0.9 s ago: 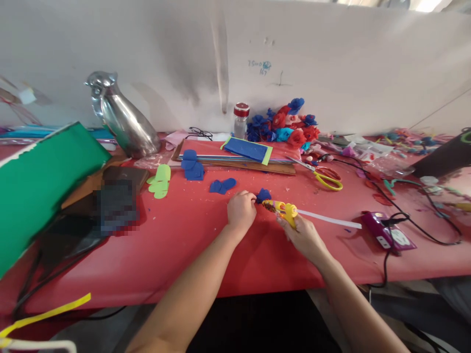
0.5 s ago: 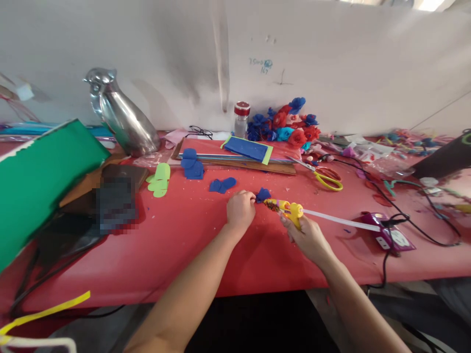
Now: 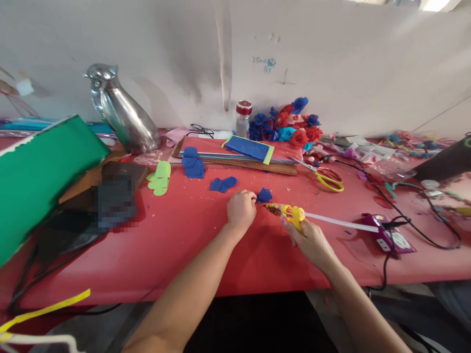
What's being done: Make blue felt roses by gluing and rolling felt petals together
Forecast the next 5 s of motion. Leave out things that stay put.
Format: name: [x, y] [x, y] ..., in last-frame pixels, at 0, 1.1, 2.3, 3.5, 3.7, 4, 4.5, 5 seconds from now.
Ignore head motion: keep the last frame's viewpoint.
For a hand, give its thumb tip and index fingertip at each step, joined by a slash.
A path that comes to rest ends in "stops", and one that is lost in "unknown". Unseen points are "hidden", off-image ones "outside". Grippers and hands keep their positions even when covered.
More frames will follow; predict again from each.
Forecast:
yellow hot glue gun: [293, 215] [274, 184] [306, 191] [307, 196] stops
blue felt rose on a stem: [264, 195] [263, 198] [261, 178] [256, 174] stops
left hand: [252, 200]/[256, 200] [252, 201]/[253, 195] [249, 188]/[250, 188] [258, 185]/[252, 188] [259, 185]/[252, 188] [260, 185]/[251, 190] stops
right hand: [283, 219]/[293, 236] [270, 194]/[283, 204] [311, 198]/[308, 188] [257, 184]/[255, 185] stops

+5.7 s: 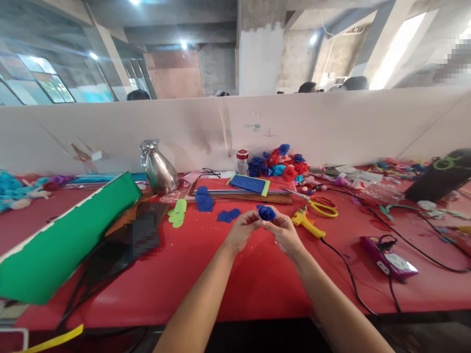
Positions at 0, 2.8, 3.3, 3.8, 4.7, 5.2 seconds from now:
blue felt rose on a stem: [266, 213] [253, 250] [249, 251] [259, 271] [278, 276] [271, 290]
left hand: [265, 223]/[263, 221] [249, 273]/[248, 265] [246, 272]/[246, 266] [261, 291]/[259, 285] [269, 292]/[268, 283] [274, 310]/[269, 304]

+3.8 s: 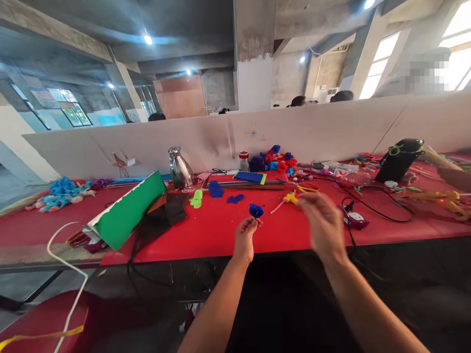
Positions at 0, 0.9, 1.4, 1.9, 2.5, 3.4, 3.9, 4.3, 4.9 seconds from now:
blue felt rose on a stem: [255, 211] [267, 215] [263, 222] [258, 230] [260, 232] [252, 230] stops
left hand: [257, 218]/[257, 221] [263, 224]/[262, 222] [265, 228]/[262, 228] [257, 233]/[257, 232] [258, 233]/[258, 233] [253, 233]/[254, 235] [251, 233]/[250, 234] stops
right hand: [288, 208]/[285, 205] [265, 224]/[265, 229] [261, 231]/[260, 234] [259, 236]/[257, 240] [260, 237]/[256, 241] [261, 237]/[259, 237] [261, 234]/[262, 239] [261, 236]/[259, 238] [266, 231]/[265, 242]

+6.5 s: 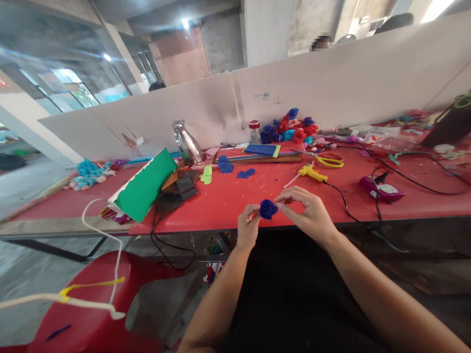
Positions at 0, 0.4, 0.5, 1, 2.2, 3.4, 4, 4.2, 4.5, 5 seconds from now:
blue felt rose on a stem: [268, 209] [270, 215] [270, 215] [264, 209] [268, 211] [254, 179] stops
left hand: [264, 211]/[265, 212] [267, 214]/[270, 215] [267, 214]/[270, 215] [263, 210]/[265, 211] [262, 209]/[264, 210] [252, 185]/[252, 183] stops
right hand: [280, 205]/[276, 206] [273, 205]/[266, 206] [272, 204]/[267, 208] [277, 202]/[275, 205] [271, 204]/[270, 208] [261, 183]/[259, 183] [261, 184]/[260, 184] [262, 184]/[261, 185] [263, 183]/[261, 185] [260, 186]/[255, 185]

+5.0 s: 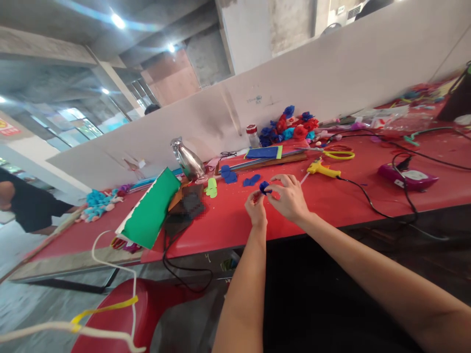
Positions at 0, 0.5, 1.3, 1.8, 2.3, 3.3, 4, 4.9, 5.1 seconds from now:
blue felt rose on a stem: [264, 187] [265, 188] [256, 187] [261, 190] [265, 188] [268, 188] [264, 187] [245, 168] [238, 165]
left hand: [263, 193]/[262, 192] [264, 194]/[263, 193] [257, 193]/[256, 193] [263, 193]/[260, 193] [265, 192]/[262, 192] [265, 193]/[265, 193] [262, 191]/[261, 193] [245, 174]/[246, 175] [238, 171]/[238, 172]
right hand: [270, 193]/[264, 192] [268, 194]/[264, 196] [278, 201]/[277, 203] [278, 212]/[274, 213] [279, 212]/[274, 214] [276, 193]/[275, 193] [277, 209]/[285, 217] [265, 205]/[271, 214] [263, 199]/[264, 202]

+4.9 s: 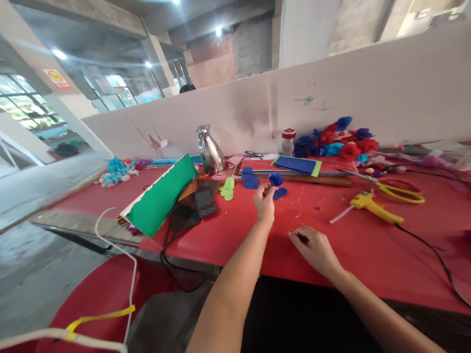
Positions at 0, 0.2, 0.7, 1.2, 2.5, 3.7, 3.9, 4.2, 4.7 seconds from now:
blue felt rose on a stem: [275, 179] [267, 173] [277, 177] [277, 177] [265, 170] [263, 177] [259, 175] [268, 178] [268, 175]
blue felt petal: [277, 194] [277, 194] [277, 194] [277, 194] [283, 185] [277, 192] [277, 192] [279, 182] [286, 183]
blue felt petal: [270, 193] [270, 193] hidden hidden [278, 191] stops
left hand: [274, 186]/[274, 187] [265, 180]/[265, 181] [270, 181]/[270, 183] [271, 185]/[273, 185] [274, 176]/[270, 184] [270, 185]/[270, 182] [268, 184]/[269, 181] [278, 183]/[275, 182] [288, 181]/[282, 185]
right hand: [291, 232]/[297, 245] [290, 223]/[289, 226] [280, 204]/[276, 200] [282, 206]/[279, 207] [289, 182]/[292, 188] [283, 191]/[280, 192] [282, 190]/[279, 193] [283, 182]/[280, 186] [291, 185]/[291, 187]

